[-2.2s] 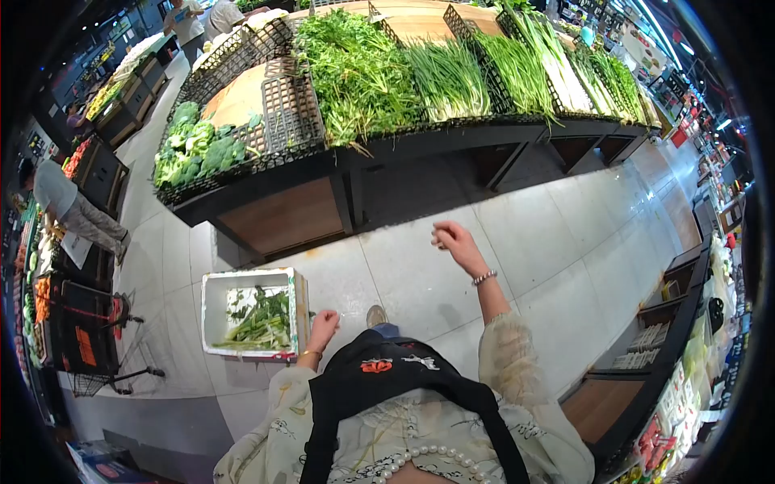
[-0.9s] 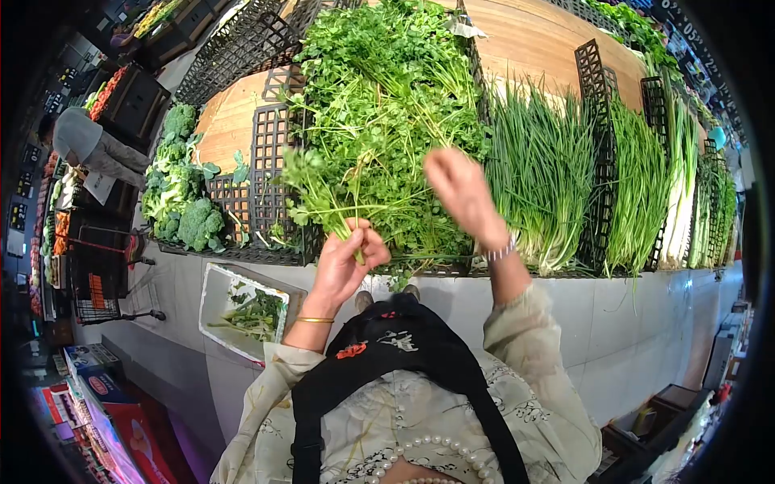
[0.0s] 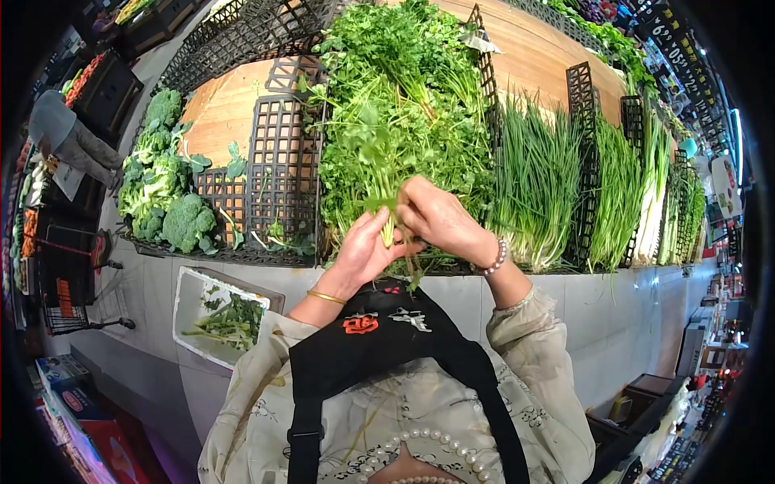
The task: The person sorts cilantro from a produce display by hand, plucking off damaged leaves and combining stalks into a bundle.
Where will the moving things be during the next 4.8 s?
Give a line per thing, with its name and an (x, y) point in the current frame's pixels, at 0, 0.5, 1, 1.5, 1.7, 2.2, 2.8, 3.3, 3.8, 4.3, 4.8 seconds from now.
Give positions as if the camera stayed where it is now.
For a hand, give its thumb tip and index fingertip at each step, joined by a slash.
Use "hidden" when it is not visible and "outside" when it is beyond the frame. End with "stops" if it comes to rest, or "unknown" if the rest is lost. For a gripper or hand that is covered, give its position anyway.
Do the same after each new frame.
cilantro bundle: (378, 169) (301, 190) (334, 165) (371, 167) (405, 165) (394, 202) (410, 195) (401, 201) (403, 205) (329, 215) (325, 197)
cilantro stalk with long root: hidden (403, 58) (454, 47) (471, 125) (446, 150) hidden hidden hidden hidden hidden hidden
cilantro stalk: hidden hidden hidden hidden hidden hidden (403, 87) (483, 25) (441, 99) (339, 169) hidden
left hand: (384, 211)/(403, 211) (337, 237)/(346, 238) (365, 197)/(374, 190) (398, 195)/(409, 196) (428, 206)/(441, 207) (404, 243)/(403, 248) (420, 231)/(419, 228) (407, 239)/(409, 237) (407, 257)/(406, 249) (355, 232)/(371, 216) (348, 236)/(357, 226)
right hand: (404, 212)/(411, 207) (408, 90)/(425, 74) (464, 84)/(465, 80) (471, 157)/(462, 151) (437, 192)/(437, 189) (412, 120)/(436, 135) (422, 93)/(427, 85) (482, 40)/(476, 43) (450, 118)/(456, 116) (392, 214)/(393, 208) (425, 157)/(427, 153)

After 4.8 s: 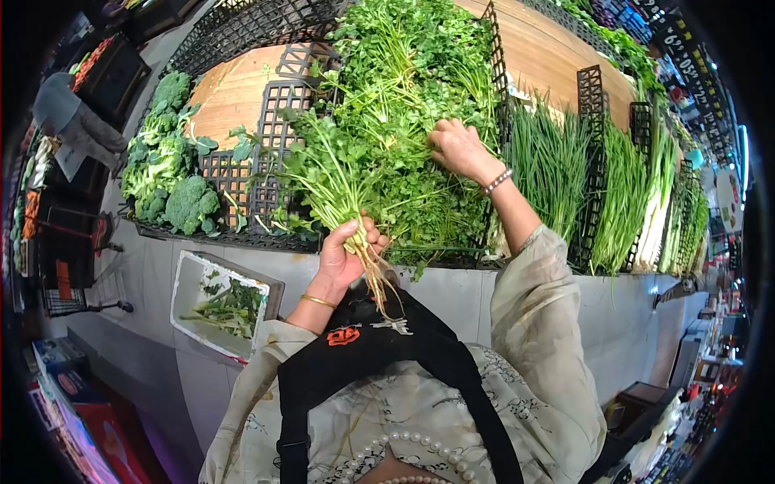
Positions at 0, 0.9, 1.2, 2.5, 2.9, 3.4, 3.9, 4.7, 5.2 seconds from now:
cilantro bundle: (333, 181) (338, 168) (333, 165) (352, 169) (343, 171) (333, 213) (295, 196) (332, 178) (295, 180)
cilantro stalk: (412, 136) (376, 172) hidden hidden hidden hidden hidden hidden hidden
left hand: (354, 222)/(364, 212) (383, 191)/(393, 184) (372, 188)/(375, 182) (392, 194)/(390, 182) (389, 203)/(382, 184) (362, 227)/(358, 218) (322, 213)/(334, 202) (364, 219)/(369, 202) (329, 209)/(342, 193)
right hand: (435, 148)/(436, 144) (402, 180)/(400, 183) (404, 181)/(408, 183) (411, 178)/(406, 172) (392, 173)/(393, 171) (220, 261)/(216, 258) (198, 196)/(208, 181) (375, 210)/(372, 200) (405, 129)/(406, 127)

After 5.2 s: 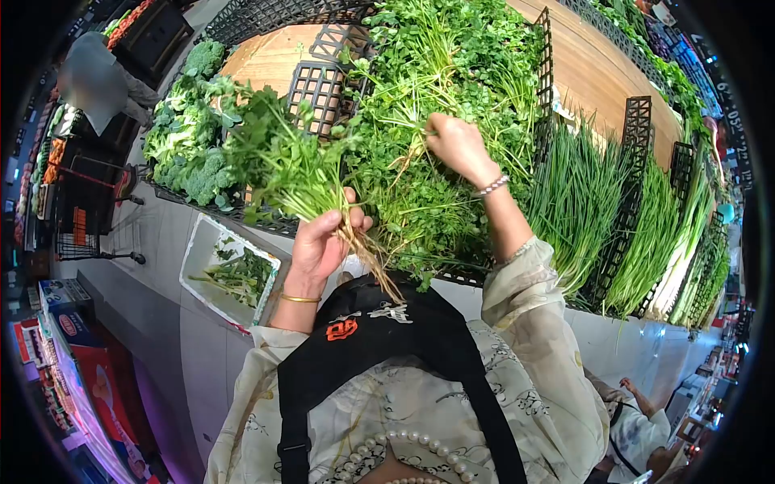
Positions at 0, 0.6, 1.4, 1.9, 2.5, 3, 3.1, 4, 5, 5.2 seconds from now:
cilantro bundle: (303, 175) (348, 164) (299, 173) (331, 166) (330, 179) (308, 188) (304, 184) (259, 194) (328, 151) (327, 152)
cilantro sprig: hidden hidden (417, 81) (396, 102) hidden hidden hidden hidden hidden hidden
left hand: (334, 212)/(351, 196) (389, 200)/(396, 191) (338, 197)/(345, 189) (368, 195)/(377, 191) (361, 211)/(367, 203) (351, 219)/(349, 204) (352, 220)/(348, 205) (289, 229)/(302, 218) (359, 181)/(367, 173) (359, 181)/(368, 173)
right hand: (434, 132)/(436, 130) (407, 209)/(414, 213) (437, 80)/(436, 78) (433, 119)/(442, 121) (404, 175)/(397, 165) (366, 204)/(368, 197) (355, 207)/(354, 206) (153, 287)/(143, 275) (440, 110)/(449, 114) (433, 117)/(443, 119)

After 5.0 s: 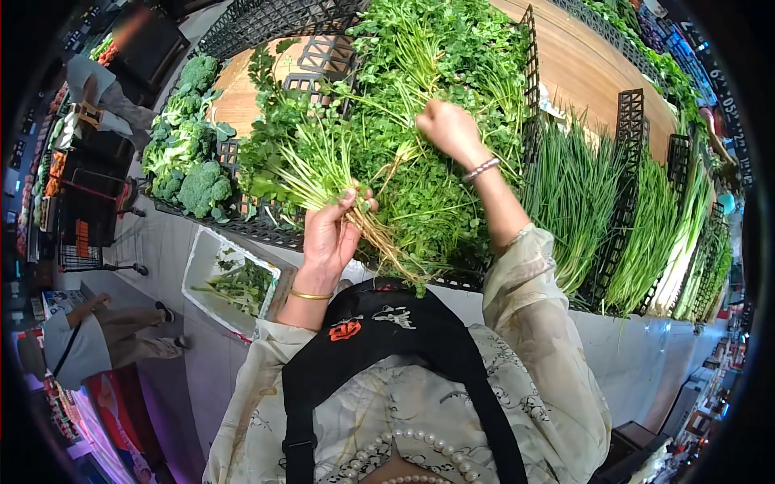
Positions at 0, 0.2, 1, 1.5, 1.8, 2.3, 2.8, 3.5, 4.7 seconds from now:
cilantro bundle: (312, 163) (311, 164) (342, 178) (291, 175) (309, 172) (335, 179) (322, 175) (295, 185) (313, 182)
cilantro stalk: (387, 111) (386, 108) (365, 185) hidden hidden hidden hidden hidden hidden
cilantro sprig: hidden hidden hidden (433, 102) (458, 47) (367, 173) hidden hidden hidden
left hand: (343, 191)/(351, 183) (343, 191)/(351, 183) (358, 215)/(363, 208) (311, 210)/(329, 199) (330, 203)/(347, 191) (366, 209)/(373, 200) (347, 210)/(354, 199) (320, 226)/(339, 227) (338, 224)/(345, 215)
right hand: (424, 116)/(434, 120) (418, 123)/(428, 124) (382, 247)/(384, 237) (453, 114)/(456, 106) (498, 58)/(500, 60) (389, 205)/(393, 199) (370, 237)/(371, 228) (178, 307)/(173, 302) (173, 324)/(171, 321)

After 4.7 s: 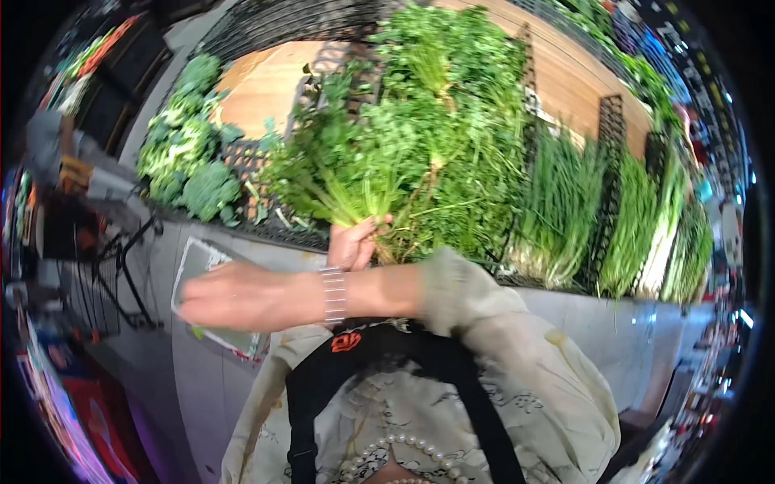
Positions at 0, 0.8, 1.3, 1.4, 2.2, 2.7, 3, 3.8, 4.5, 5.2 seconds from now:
cilantro bundle: (345, 175) (358, 98) (379, 132) (388, 142) (389, 126) (389, 112) (382, 117) (368, 133) (358, 133) (380, 152)
rooted cilantro stalk: (441, 151) (446, 142) (470, 105) (441, 96) hidden hidden hidden hidden hidden hidden
cilantro sprig: hidden hidden hidden hidden (501, 111) (476, 104) hidden hidden hidden hidden
small clump of cilantro: hidden hidden hidden hidden hidden hidden (501, 88) (459, 130) (459, 127) (452, 134)
left hand: (371, 215)/(376, 207) (381, 137)/(381, 121) (404, 162)/(401, 150) (413, 170)/(410, 160) (401, 177)/(398, 159) (399, 157)/(400, 144) (395, 160)/(396, 148) (380, 163)/(386, 154) (372, 169)/(380, 161) (409, 183)/(408, 172)
right hand: (209, 320)/(206, 318) (446, 155)/(461, 160) (479, 149)/(489, 136) (467, 158)/(478, 139) (506, 126)/(506, 126) (486, 122)/(486, 122) (496, 101)/(517, 92) (474, 144)/(472, 141) (474, 161)/(475, 148) (467, 181)/(468, 167)

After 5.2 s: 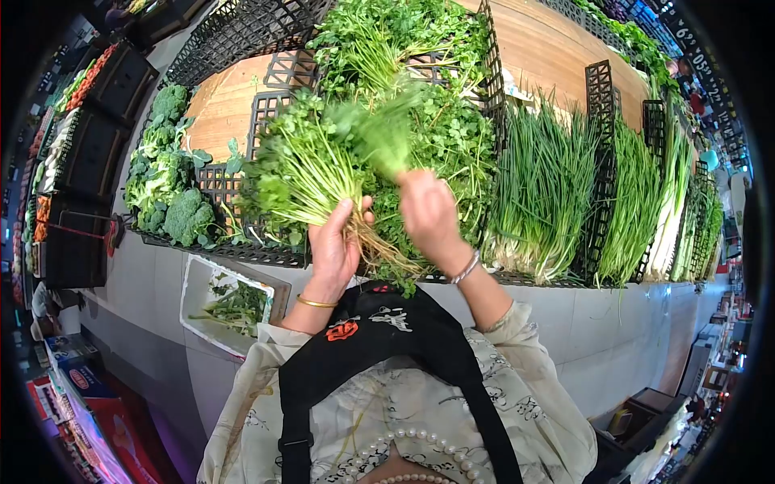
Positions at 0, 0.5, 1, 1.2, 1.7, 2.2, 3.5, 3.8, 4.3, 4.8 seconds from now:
cilantro bundle: (312, 172) (327, 173) (326, 178) (328, 178) (320, 182) (326, 182) (327, 175) (332, 168) (326, 172) (274, 179)
small clump of cilantro: (385, 139) (354, 169) hidden hidden hidden hidden hidden hidden hidden hidden
short cilantro sprig: hidden (412, 158) (422, 142) (433, 132) (355, 161) (370, 157) hidden hidden hidden hidden
handful of cilantro stalks: hidden hidden hidden hidden hidden hidden hidden (474, 51) (474, 51) (417, 25)
left hand: (345, 201)/(347, 187) (352, 212)/(349, 200) (353, 214)/(349, 198) (360, 213)/(353, 194) (366, 212)/(353, 190) (365, 212)/(353, 191) (329, 199)/(339, 198) (323, 196)/(341, 195) (332, 205)/(339, 202) (287, 226)/(296, 211)
right hand: (410, 189)/(407, 174) (370, 258)/(369, 226) (437, 153)/(440, 152) (435, 154)/(442, 141) (365, 185)/(372, 161) (383, 181)/(388, 163) (464, 213)/(452, 202) (458, 165)/(468, 154) (420, 102)/(433, 82) (417, 50)/(417, 49)

